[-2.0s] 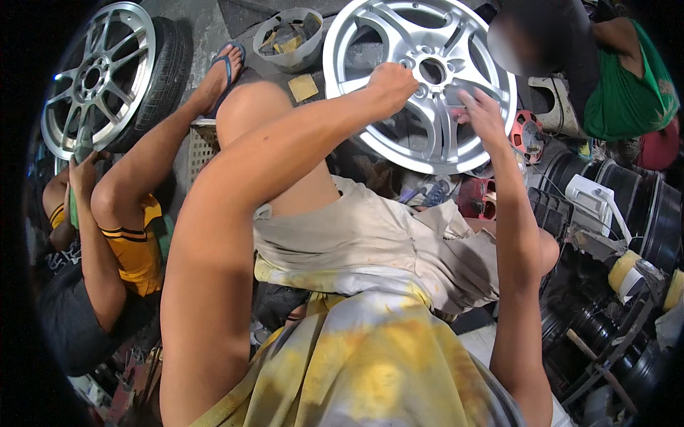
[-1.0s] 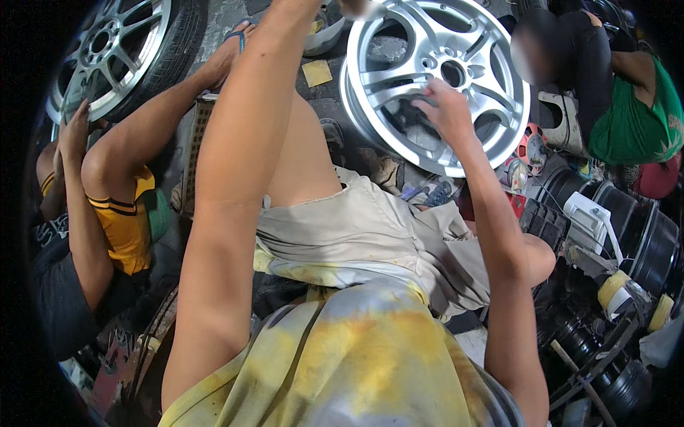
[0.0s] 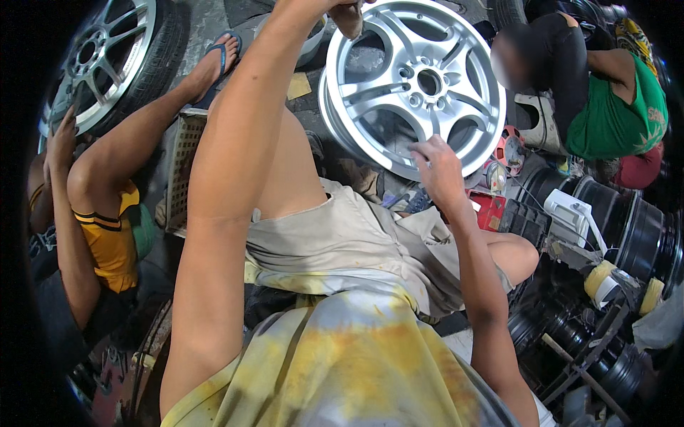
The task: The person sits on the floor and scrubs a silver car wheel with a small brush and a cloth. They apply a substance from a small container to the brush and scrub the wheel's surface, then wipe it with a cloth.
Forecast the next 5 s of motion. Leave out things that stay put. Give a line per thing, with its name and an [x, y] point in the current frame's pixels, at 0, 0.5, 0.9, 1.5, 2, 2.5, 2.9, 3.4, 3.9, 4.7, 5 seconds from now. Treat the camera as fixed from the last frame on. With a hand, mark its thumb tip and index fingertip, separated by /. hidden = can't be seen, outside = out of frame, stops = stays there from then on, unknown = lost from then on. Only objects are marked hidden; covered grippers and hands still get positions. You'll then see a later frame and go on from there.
small gray sanding pad: [420, 156] [387, 160] [377, 153] [371, 146] [380, 156] [394, 153] [434, 175] [423, 163] [418, 161] [352, 109] [460, 140]
folded tan sandpaper piece: [346, 20] [335, 20] [331, 20] [354, 29] [326, 50] [359, 106] [388, 138] [361, 109] [353, 80] [339, 26] [343, 25]
left hand: outside outside outside outside/[386, 2] [388, 25]/[361, 25] [357, 139]/[366, 134] [395, 162]/[405, 156] [360, 106]/[362, 101] outside [353, 5]/[360, 7] [396, 53]/[403, 51]
right hand: [418, 157]/[420, 152] [394, 158]/[386, 146] [387, 150]/[378, 141] [382, 147]/[372, 139] [386, 157]/[381, 151] [399, 163]/[393, 156] [447, 173]/[442, 165] [418, 162]/[430, 159] [419, 149]/[429, 149] [368, 115]/[365, 103] [453, 137]/[458, 130]

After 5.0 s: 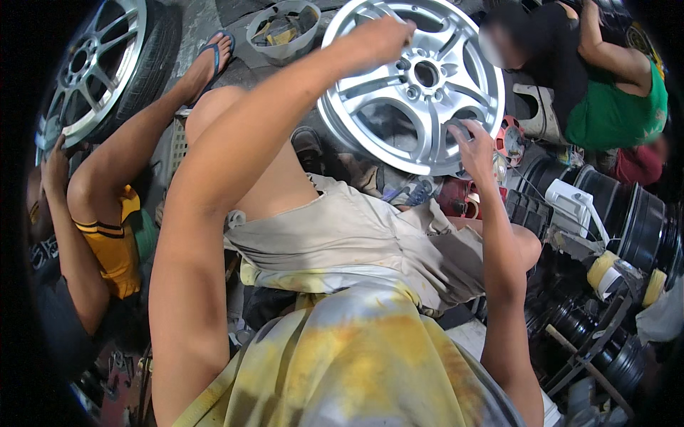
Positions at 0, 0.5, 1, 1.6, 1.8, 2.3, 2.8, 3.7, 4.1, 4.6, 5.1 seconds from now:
small gray sanding pad: [460, 131] [428, 129] [422, 123] [409, 98] [400, 103] [372, 105] [352, 105] [421, 127] [420, 161] stops
folded tan sandpaper piece: [336, 19] [344, 17] [353, 15] [380, 24] [362, 16] [375, 23] [373, 19] [331, 1] [342, 5] [363, 13] [367, 20]
left hand: [392, 45]/[398, 43] [416, 182]/[413, 178] outside/[365, 7] [391, 3]/[389, 8] outside [386, 2]/[383, 8] outside/[382, 0] outside outside outside outside
right hand: [452, 129]/[458, 121] [431, 136]/[429, 121] [419, 131]/[421, 121] [409, 98]/[410, 95] [400, 106]/[401, 97] [381, 109]/[379, 95] [370, 119]/[353, 108] [426, 136]/[423, 124] [426, 165]/[421, 159] [428, 164]/[426, 162] [429, 171]/[427, 164]

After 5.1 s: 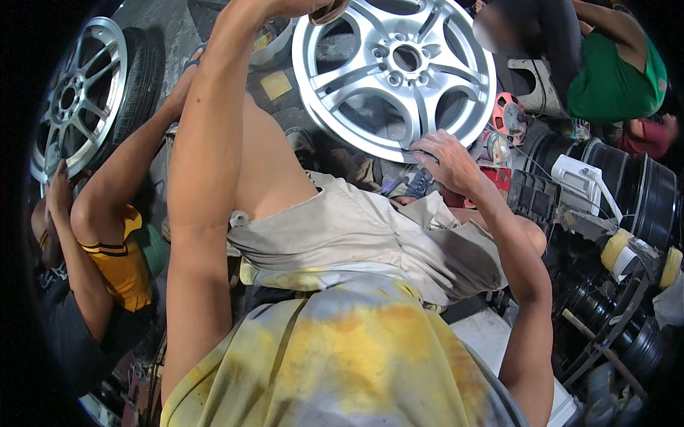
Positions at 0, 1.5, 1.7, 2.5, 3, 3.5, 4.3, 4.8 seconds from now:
small gray sanding pad: [410, 155] [502, 152] [490, 144] [472, 138] [426, 105] [404, 89] [396, 123] [390, 139]
folded tan sandpaper piece: [329, 13] [445, 131] hidden hidden hidden [299, 44] stops
left hand: outside [456, 158]/[468, 141] [383, 170]/[403, 158] [309, 57]/[303, 61] [336, 21]/[330, 10] [335, 45]/[338, 42] [347, 45]/[348, 44] [343, 45]/[346, 45]
right hand: [422, 159]/[420, 152] [502, 154]/[506, 148] [490, 151]/[492, 145] [473, 121]/[470, 128] [429, 110]/[425, 98] [408, 100]/[405, 94] [411, 126]/[400, 121] [402, 135]/[395, 132]

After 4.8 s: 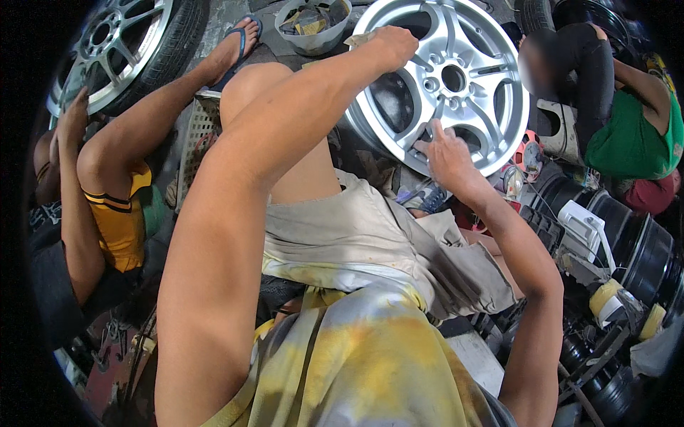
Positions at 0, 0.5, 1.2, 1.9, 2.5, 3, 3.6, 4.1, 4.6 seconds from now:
small gray sanding pad: [420, 153] [416, 160] [445, 105] [439, 140] [446, 106] [446, 95] [426, 111] [417, 122] [423, 103]
left hand: [396, 52]/[398, 52] [398, 53]/[400, 53] [400, 51]/[400, 51] [393, 54]/[396, 53] [389, 53]/[390, 51] [391, 50]/[391, 50] [386, 47]/[383, 45] [380, 46]/[376, 43] [379, 42]/[375, 37]
right hand: [433, 152]/[425, 147] [429, 157]/[433, 155] [454, 112]/[449, 106] [448, 146]/[440, 125] [447, 107]/[449, 101] [442, 98]/[444, 104] [417, 118]/[409, 122] [404, 124]/[404, 119] [404, 105]/[415, 108]

